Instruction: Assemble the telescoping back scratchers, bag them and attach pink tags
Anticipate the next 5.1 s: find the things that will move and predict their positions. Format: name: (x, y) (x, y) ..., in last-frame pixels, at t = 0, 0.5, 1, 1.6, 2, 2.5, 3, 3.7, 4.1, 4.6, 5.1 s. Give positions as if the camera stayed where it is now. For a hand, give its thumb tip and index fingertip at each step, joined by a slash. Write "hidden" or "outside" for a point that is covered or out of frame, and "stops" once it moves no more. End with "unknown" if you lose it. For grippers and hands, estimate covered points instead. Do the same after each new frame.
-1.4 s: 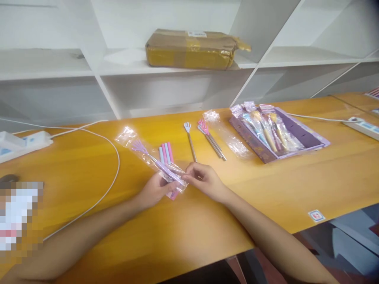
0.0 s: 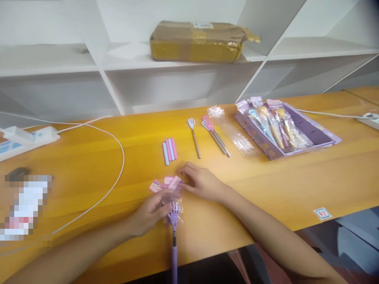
pink paper tag: (175, 182) (175, 185) (176, 182) (178, 180) (180, 169) (170, 207) (170, 190) (177, 171) (183, 166) (175, 173) (176, 171)
left hand: (173, 205)/(179, 198) (166, 191)/(168, 191) (169, 197)/(170, 192) (170, 194)/(168, 196) (167, 190)/(165, 195) (164, 186)/(168, 190) (161, 190)/(169, 179) (170, 201)/(175, 188) (170, 201)/(177, 181) (155, 188)/(173, 173) (148, 179)/(173, 174)
right hand: (180, 184)/(177, 174) (180, 189)/(178, 179) (181, 179)/(182, 178) (183, 175)/(184, 177) (188, 169)/(190, 170) (183, 207)/(185, 210) (181, 194)/(179, 196) (183, 174)/(186, 174) (191, 172)/(193, 174) (184, 175)/(184, 176) (185, 174)/(183, 171)

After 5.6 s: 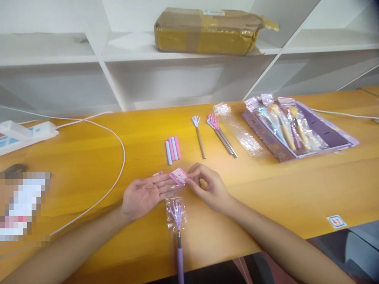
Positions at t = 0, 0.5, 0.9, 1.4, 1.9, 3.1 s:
purple back scratcher in clear bag: (179, 239) (180, 239) (182, 241) (182, 242) (182, 242) (179, 247)
pink paper tag: (179, 177) (176, 182) (179, 180) (179, 184) (178, 192) (174, 196)
left hand: (148, 179)/(174, 176) (149, 179)/(174, 174) (151, 181)/(179, 176) (152, 182)/(179, 175) (153, 181)/(179, 174) (178, 203)/(182, 202)
right hand: (188, 180)/(188, 180) (186, 181)/(185, 183) (188, 178)/(183, 177) (189, 181)/(181, 179) (186, 188)/(176, 186) (183, 208)/(179, 206)

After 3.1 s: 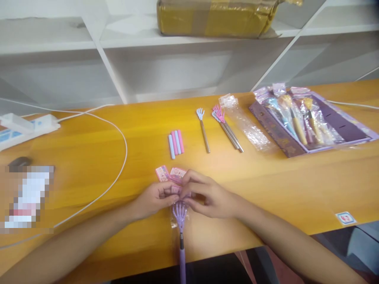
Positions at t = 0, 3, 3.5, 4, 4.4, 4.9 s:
purple back scratcher in clear bag: (182, 240) (324, 104) (304, 111) (306, 118) (313, 116) (313, 116)
pink paper tag: (176, 190) (357, 53) hidden hidden hidden hidden
left hand: (181, 197)/(184, 196) (181, 226)/(184, 223) (179, 222)/(184, 223) (178, 222)/(183, 227) (179, 220)/(183, 227) (177, 216)/(183, 225)
right hand: (186, 202)/(182, 200) (324, 102)/(318, 105) (308, 114)/(306, 116) (299, 95)/(306, 99) (258, 110)/(250, 111) (230, 131)/(231, 131)

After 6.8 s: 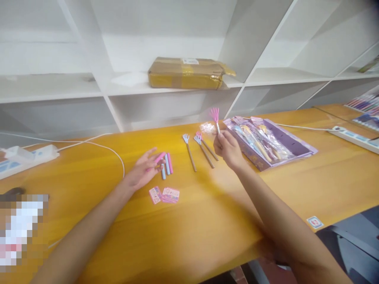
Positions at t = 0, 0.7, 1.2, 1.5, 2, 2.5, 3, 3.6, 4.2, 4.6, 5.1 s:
pink claw on telescoping metal rod: (219, 131) (192, 131) (191, 129) (192, 132) (177, 135) (172, 143) (175, 125) (169, 126) (170, 128) (169, 133) (164, 143)
pink handle grip: (158, 159) (145, 172) (141, 171) (142, 173) (114, 163) (100, 139) (110, 140) (109, 140) (111, 139) (107, 141) (112, 148)
left hand: (161, 165)/(158, 150) (155, 172)/(161, 173) (151, 167)/(153, 160) (153, 170)/(154, 164) (126, 159)/(128, 154) (97, 141)/(111, 136) (104, 146)/(119, 137) (102, 146)/(118, 135) (105, 145)/(119, 134) (98, 145)/(113, 135) (101, 150)/(124, 142)
right hand: (218, 133)/(214, 136) (199, 117)/(190, 134) (200, 118)/(191, 133) (199, 122)/(189, 137) (208, 111)/(208, 124) (199, 133)/(206, 138) (213, 113)/(214, 123) (205, 116)/(208, 124) (205, 120)/(209, 125) (201, 129)/(210, 135) (190, 144)/(201, 145)

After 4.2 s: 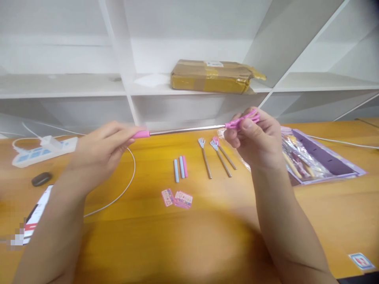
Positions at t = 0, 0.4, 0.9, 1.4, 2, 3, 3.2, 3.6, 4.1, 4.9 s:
pink claw on telescoping metal rod: (204, 128) (204, 133) (198, 144) (196, 146) (186, 149) (184, 153) (183, 151) (177, 147) (178, 145) (185, 118)
pink handle grip: (134, 135) (131, 136) (137, 144) (150, 147) (152, 149) (155, 153) (153, 151) (150, 150) (152, 148) (78, 124)
left hand: (130, 140)/(143, 130) (124, 139)/(139, 131) (127, 145)/(150, 139) (144, 151)/(164, 146) (152, 151)/(166, 148) (155, 152)/(163, 151) (152, 157)/(161, 151) (152, 153)/(151, 153) (152, 151)/(153, 149) (84, 123)/(86, 124)
right hand: (241, 122)/(242, 129) (234, 132)/(242, 140) (219, 147)/(230, 150) (217, 150)/(223, 152) (201, 156)/(210, 157) (195, 161)/(207, 160) (197, 158)/(196, 148) (199, 152)/(197, 142) (199, 141)/(200, 144) (263, 114)/(263, 116)

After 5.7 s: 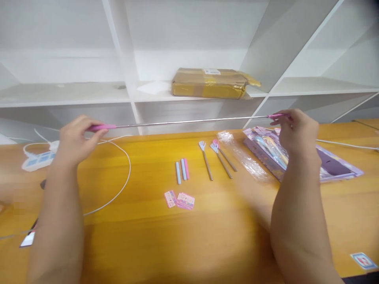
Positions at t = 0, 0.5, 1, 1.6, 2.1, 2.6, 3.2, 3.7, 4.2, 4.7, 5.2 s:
pink claw on telescoping metal rod: (197, 121) (196, 120) (193, 117) (194, 114) (198, 116) (204, 122) (177, 152) (178, 153) (180, 152) (182, 154) (181, 151)
pink handle grip: (99, 128) (98, 129) (89, 124) (91, 122) (99, 126) (124, 138) (158, 154) (158, 156) (161, 155) (163, 157) (160, 155)
left hand: (106, 129)/(104, 129) (102, 132)/(105, 130) (90, 130)/(97, 123) (90, 126)/(97, 120) (107, 127)/(107, 123) (129, 138)/(130, 138) (164, 156)/(162, 154) (164, 157)/(159, 159) (165, 157)/(161, 159) stops
right hand: (280, 120)/(272, 116) (278, 118)/(272, 113) (280, 114)/(273, 114) (289, 111)/(280, 109) (294, 111)/(281, 108) (270, 115)/(259, 111) (183, 152)/(182, 153) (185, 153)/(188, 157) (188, 152)/(188, 156) (188, 154)/(186, 156) (191, 151)/(188, 152)

